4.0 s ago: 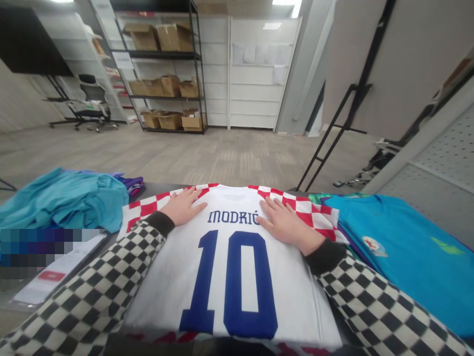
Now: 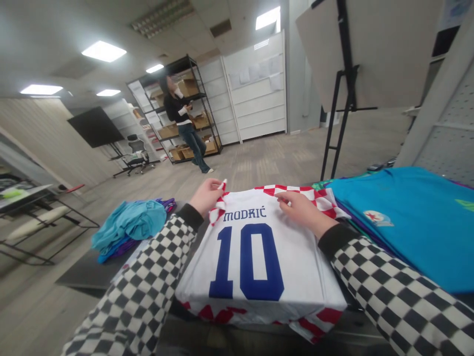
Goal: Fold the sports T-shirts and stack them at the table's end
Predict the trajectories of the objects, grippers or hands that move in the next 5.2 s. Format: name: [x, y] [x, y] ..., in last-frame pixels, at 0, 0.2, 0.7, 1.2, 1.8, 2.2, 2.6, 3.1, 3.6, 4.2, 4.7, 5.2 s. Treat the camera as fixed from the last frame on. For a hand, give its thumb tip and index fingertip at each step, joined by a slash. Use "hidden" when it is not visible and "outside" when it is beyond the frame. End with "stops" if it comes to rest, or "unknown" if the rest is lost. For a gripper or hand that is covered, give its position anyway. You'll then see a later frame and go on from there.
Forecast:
white jersey with red checks: [253, 255] [257, 257] [257, 259] [257, 255] [259, 247] [258, 251] [259, 246] [260, 253] [259, 256] [259, 254] [263, 255] [259, 253]
left hand: [223, 190]/[221, 186] [247, 194]/[246, 191] [221, 196]/[219, 199] [205, 196]/[205, 197] [192, 293]/[184, 300] [198, 312]/[189, 326] [206, 285]/[207, 292] [221, 200]/[218, 204] [216, 197]/[217, 197] [229, 206]/[229, 197] [246, 219]/[245, 205] [237, 209]/[240, 207]
right hand: [280, 201]/[273, 197] [280, 205]/[272, 200] [255, 232]/[250, 227] [257, 228]/[251, 219] [256, 225]/[250, 216] [258, 223]/[253, 218] [268, 211]/[264, 216] [265, 222]/[257, 222] [260, 215]/[258, 219] [261, 226]/[255, 221] [326, 194]/[332, 193] [279, 175]/[282, 176]

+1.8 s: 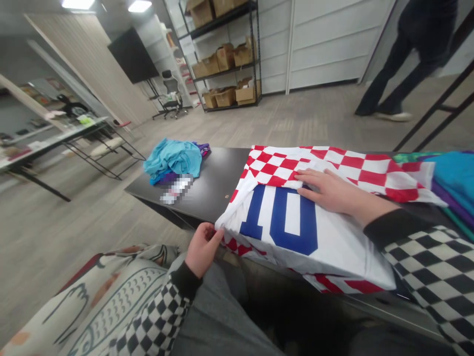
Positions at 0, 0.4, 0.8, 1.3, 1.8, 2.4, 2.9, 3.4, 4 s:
white jersey with red checks: [296, 210] [296, 213] [300, 209] [292, 215] [291, 218] [292, 216] [293, 218] [292, 215] [289, 219]
left hand: [225, 227]/[217, 230] [230, 242]/[221, 249] [241, 226]/[240, 232] [260, 155]/[256, 159] [255, 151]/[255, 151] [268, 163]/[268, 154] [286, 180]/[286, 166] [277, 168]/[280, 166] [280, 165]/[277, 169]
right hand: [298, 188]/[291, 178] [302, 187]/[294, 181] [319, 176]/[310, 181] [312, 187]/[300, 185] [308, 178]/[301, 183] [306, 191]/[297, 184] [416, 173]/[427, 174] [356, 133]/[359, 134] [315, 162]/[309, 159]

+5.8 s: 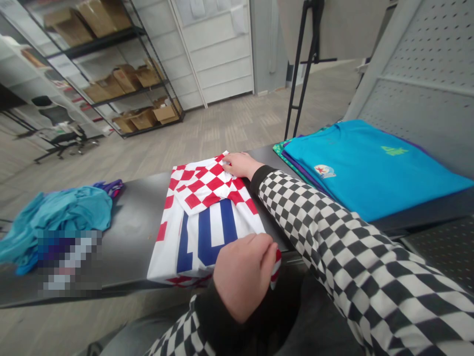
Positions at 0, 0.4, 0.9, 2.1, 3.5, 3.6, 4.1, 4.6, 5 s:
left hand: [274, 246]/[270, 258] [250, 250]/[239, 263] [262, 322]/[258, 302] [246, 273]/[253, 278] [184, 189]/[176, 193] [181, 187]/[174, 189] [171, 181]/[168, 178] [166, 180]/[168, 182] [181, 194]/[179, 193]
right hand: [224, 166]/[225, 167] [223, 165]/[223, 166] [223, 166]/[223, 165] [223, 165]/[223, 165] [224, 165]/[224, 167] [223, 164]/[224, 167] [221, 164]/[222, 165] [223, 163]/[225, 162] [216, 174]/[215, 167]

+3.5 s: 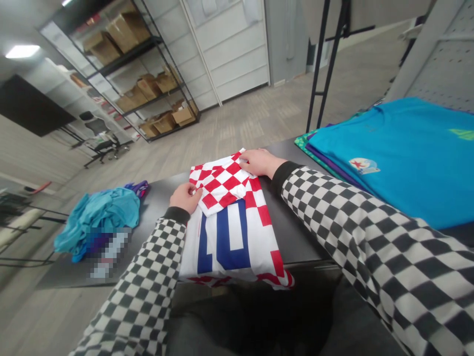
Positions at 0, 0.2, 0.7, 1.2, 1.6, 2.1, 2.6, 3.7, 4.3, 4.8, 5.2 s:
white jersey with red checks: [228, 220] [229, 219] [230, 218] [231, 218] [231, 216] [223, 213] [222, 215] [220, 214] [226, 216] stops
left hand: [201, 189]/[195, 193] [199, 187]/[193, 190] [190, 181]/[187, 179] [185, 181]/[187, 183] [199, 194]/[197, 193] [230, 263]/[234, 276] [272, 286]/[276, 280] [250, 281]/[247, 281] [283, 277]/[290, 249] [237, 248]/[237, 237] [209, 187]/[203, 190]
right hand: [241, 163]/[241, 165] [240, 163]/[241, 166] [238, 162]/[239, 164] [240, 161]/[242, 160] [233, 174]/[231, 166] [233, 173]/[231, 167] [234, 172]/[232, 166] [231, 170]/[231, 168] [230, 180]/[228, 176] [240, 161]/[237, 161] [245, 159]/[245, 161]

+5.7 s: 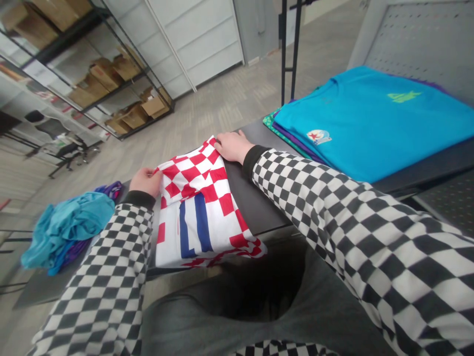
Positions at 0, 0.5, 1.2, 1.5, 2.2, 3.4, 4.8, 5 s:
white jersey with red checks: [200, 206] [202, 207] [204, 208] [205, 204] [197, 198] [200, 195] [212, 201] [211, 203]
left hand: [161, 174]/[159, 180] [165, 186]/[161, 189] [170, 181]/[166, 183] [171, 178]/[164, 175] [231, 209]/[227, 216] [225, 193]/[227, 196] [226, 295]/[234, 286] [188, 274]/[186, 268]
right hand: [215, 143]/[217, 145] [208, 149]/[213, 152] [211, 150]/[212, 149] [212, 152]/[216, 156] [209, 154]/[214, 157] [210, 154]/[215, 156] [212, 151]/[214, 153] [215, 143]/[214, 139]

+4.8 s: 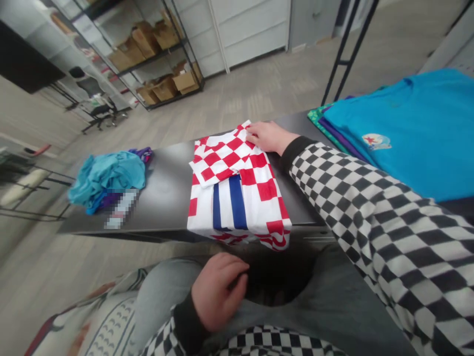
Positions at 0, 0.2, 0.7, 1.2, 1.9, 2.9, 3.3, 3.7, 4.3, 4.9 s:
white jersey with red checks: [233, 186] [235, 187] [234, 192] [236, 200] [232, 254] [218, 205] [236, 175] [240, 169] [226, 167] [231, 184]
left hand: [239, 273]/[247, 267] [204, 246]/[201, 240] [214, 238]/[207, 233] [224, 270]/[218, 264] [193, 349]/[196, 291] [155, 189]/[172, 182] [196, 142]/[203, 140] [196, 146]/[194, 136] [195, 182]/[195, 176] [198, 232]/[208, 223]
right hand: [246, 137]/[246, 140] [255, 129]/[252, 125] [288, 239]/[295, 228] [278, 276]/[271, 264] outside/[295, 335] [261, 160]/[249, 166] [254, 127]/[248, 125] [261, 126]/[262, 114] [309, 160]/[308, 154] [279, 228]/[268, 217]

